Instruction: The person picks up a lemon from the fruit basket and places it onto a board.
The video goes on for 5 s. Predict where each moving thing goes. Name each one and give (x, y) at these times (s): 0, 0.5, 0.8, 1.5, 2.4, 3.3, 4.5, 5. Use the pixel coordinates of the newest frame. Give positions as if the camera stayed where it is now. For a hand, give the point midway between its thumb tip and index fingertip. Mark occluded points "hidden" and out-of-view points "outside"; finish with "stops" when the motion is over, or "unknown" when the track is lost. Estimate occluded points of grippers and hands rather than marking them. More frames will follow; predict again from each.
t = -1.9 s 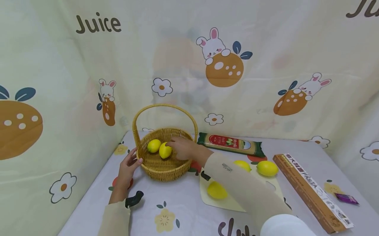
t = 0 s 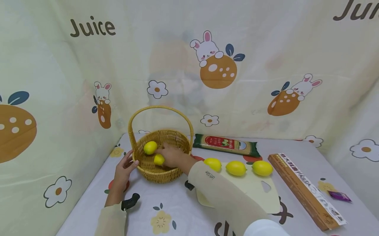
yellow lemon: (159, 159) (164, 160) (168, 159) (176, 155) (201, 154) (228, 168) (243, 193) (243, 192)
right hand: (165, 157) (170, 158) (173, 157) (180, 155) (204, 154) (228, 169) (243, 191) (243, 190)

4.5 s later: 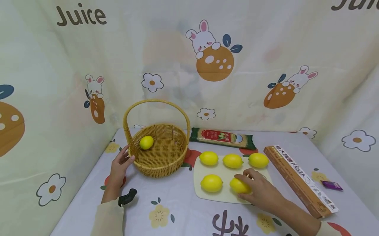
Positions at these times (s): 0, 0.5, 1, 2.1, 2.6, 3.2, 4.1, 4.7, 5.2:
right hand: (240, 184) (240, 183) (241, 184) (218, 168) (190, 160) (169, 150) (151, 145) (153, 146) (157, 141)

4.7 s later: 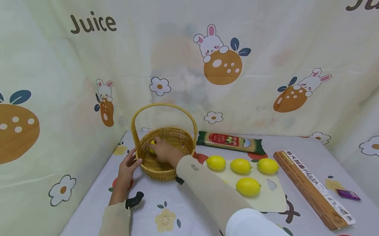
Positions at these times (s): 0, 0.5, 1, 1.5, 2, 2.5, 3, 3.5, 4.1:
yellow lemon: (153, 144) (157, 147) (158, 150) (160, 151) (161, 153) (176, 156) (200, 159) (223, 166) (252, 178)
right hand: (160, 149) (164, 144) (163, 150) (164, 152) (165, 153) (180, 156) (203, 161) (225, 168) (252, 178)

